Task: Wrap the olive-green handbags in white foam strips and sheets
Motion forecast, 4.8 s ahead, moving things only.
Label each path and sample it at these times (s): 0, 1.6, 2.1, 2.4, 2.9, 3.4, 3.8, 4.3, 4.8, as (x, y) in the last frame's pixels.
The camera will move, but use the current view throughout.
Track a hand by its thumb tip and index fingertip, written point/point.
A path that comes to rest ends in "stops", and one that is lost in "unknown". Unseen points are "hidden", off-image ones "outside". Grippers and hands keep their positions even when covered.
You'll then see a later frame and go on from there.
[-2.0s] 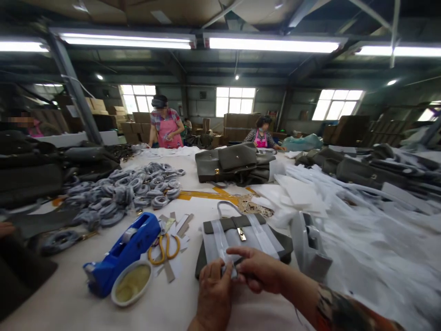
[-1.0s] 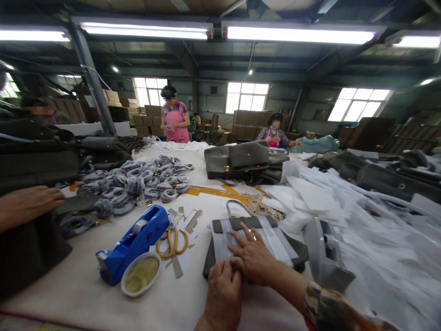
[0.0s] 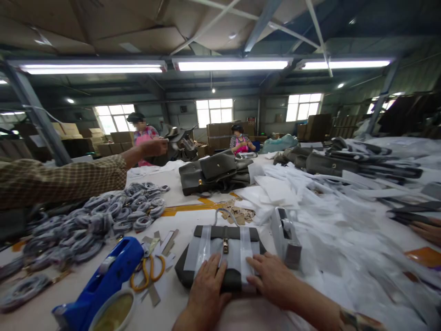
olive-green handbag with foam-wrapped straps: (224, 257) (224, 235) (232, 271) (238, 271) (239, 269) (239, 270) (241, 269) (234, 269) (232, 270)
folded white foam sheet: hidden (275, 189) (255, 210) (247, 244) (244, 242) (236, 246) (233, 246) (233, 254) (229, 254)
right hand: (250, 274)/(247, 259) (283, 198)/(275, 196) (275, 211)/(273, 209) (268, 239)/(266, 239) (265, 238)/(261, 227) (261, 238)/(254, 230) (255, 238)/(250, 231) (260, 250)/(259, 251) (253, 250)/(253, 250)

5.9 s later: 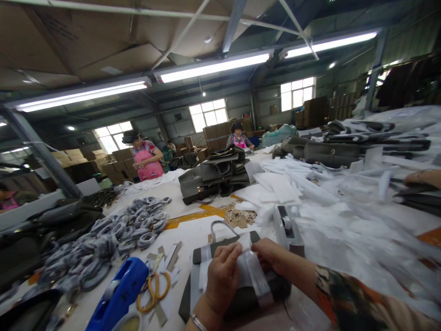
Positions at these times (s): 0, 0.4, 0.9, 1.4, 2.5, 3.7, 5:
folded white foam sheet: (231, 256) (233, 259) (230, 262) (225, 267) (232, 266) stops
left hand: (231, 262)/(243, 246) (244, 262)/(253, 256) (240, 261)/(244, 256) (240, 272)/(248, 268) (211, 273)/(210, 259) (184, 294)/(188, 293) (188, 295)/(189, 302)
right hand: (249, 250)/(249, 252) (251, 254)/(249, 254) (257, 253)/(255, 250) (262, 262)/(254, 258) (259, 253)/(257, 253) (272, 258)/(269, 257) (280, 269)/(275, 269)

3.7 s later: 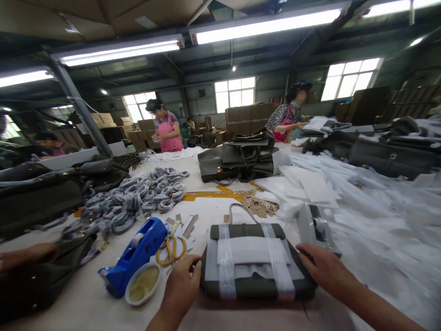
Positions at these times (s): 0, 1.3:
right hand: (298, 254)/(292, 252) (306, 268)/(298, 266)

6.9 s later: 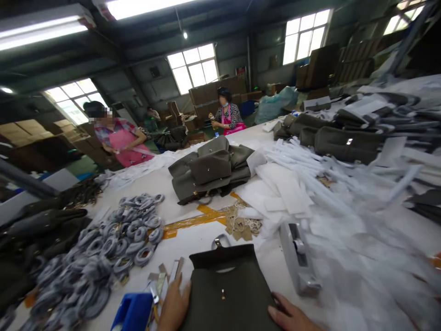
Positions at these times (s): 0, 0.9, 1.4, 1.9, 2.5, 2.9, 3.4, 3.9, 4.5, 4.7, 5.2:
olive-green handbag with gold clasp: (227, 292) (239, 307) (234, 304) (231, 292) (232, 293) (233, 293) (233, 291) (229, 298) (232, 298) (233, 302) (235, 304)
left hand: (187, 280)/(183, 269) (232, 324)/(225, 296) outside (218, 330)/(224, 317) outside/(213, 321) outside/(215, 325) outside/(210, 322) outside/(257, 314) (253, 329)/(266, 317) outside/(266, 320) outside/(236, 326)
right hand: (272, 310)/(268, 295) (256, 305)/(245, 280) outside/(256, 315) (267, 299)/(248, 297) (286, 307)/(257, 287) (281, 296)/(257, 291) (285, 296)/(258, 291) (281, 310)/(260, 300) (294, 300)/(289, 308) (292, 303)/(282, 296) (269, 310)/(253, 290)

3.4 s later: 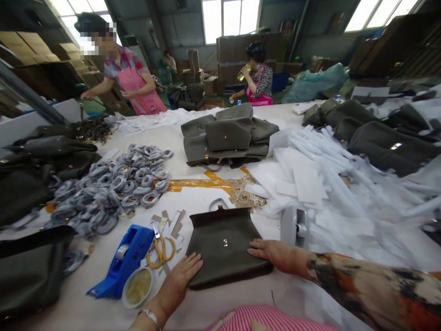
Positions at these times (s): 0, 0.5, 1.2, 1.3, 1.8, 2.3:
olive-green handbag with gold clasp: (226, 246) (222, 251) (224, 251) (225, 255) stops
left hand: (184, 273)/(202, 263) (225, 289)/(245, 268) (237, 277)/(252, 272) (239, 282)/(251, 274) (218, 289)/(226, 272) (181, 281)/(189, 269)
right hand: (272, 262)/(248, 252) (266, 271)/(249, 259) (278, 267)/(271, 271) (278, 269)/(270, 262) (253, 268)/(245, 251) (256, 267)/(246, 251)

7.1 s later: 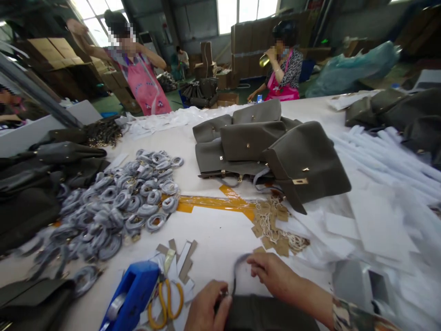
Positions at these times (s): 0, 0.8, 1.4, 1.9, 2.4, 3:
olive-green handbag with gold clasp: (265, 314) (243, 323) (255, 318) (249, 325) (243, 325) (239, 326)
brown paper hang tag: hidden (277, 275) hidden hidden hidden (281, 286)
left hand: (230, 300)/(232, 294) (229, 289)/(234, 282) (258, 276)/(258, 276) (235, 277)/(233, 281) (235, 288)/(239, 286) (234, 281)/(238, 286)
right hand: (256, 269)/(249, 274) (250, 289)/(244, 293) (266, 286)/(267, 287) (269, 289)/(270, 295) unknown

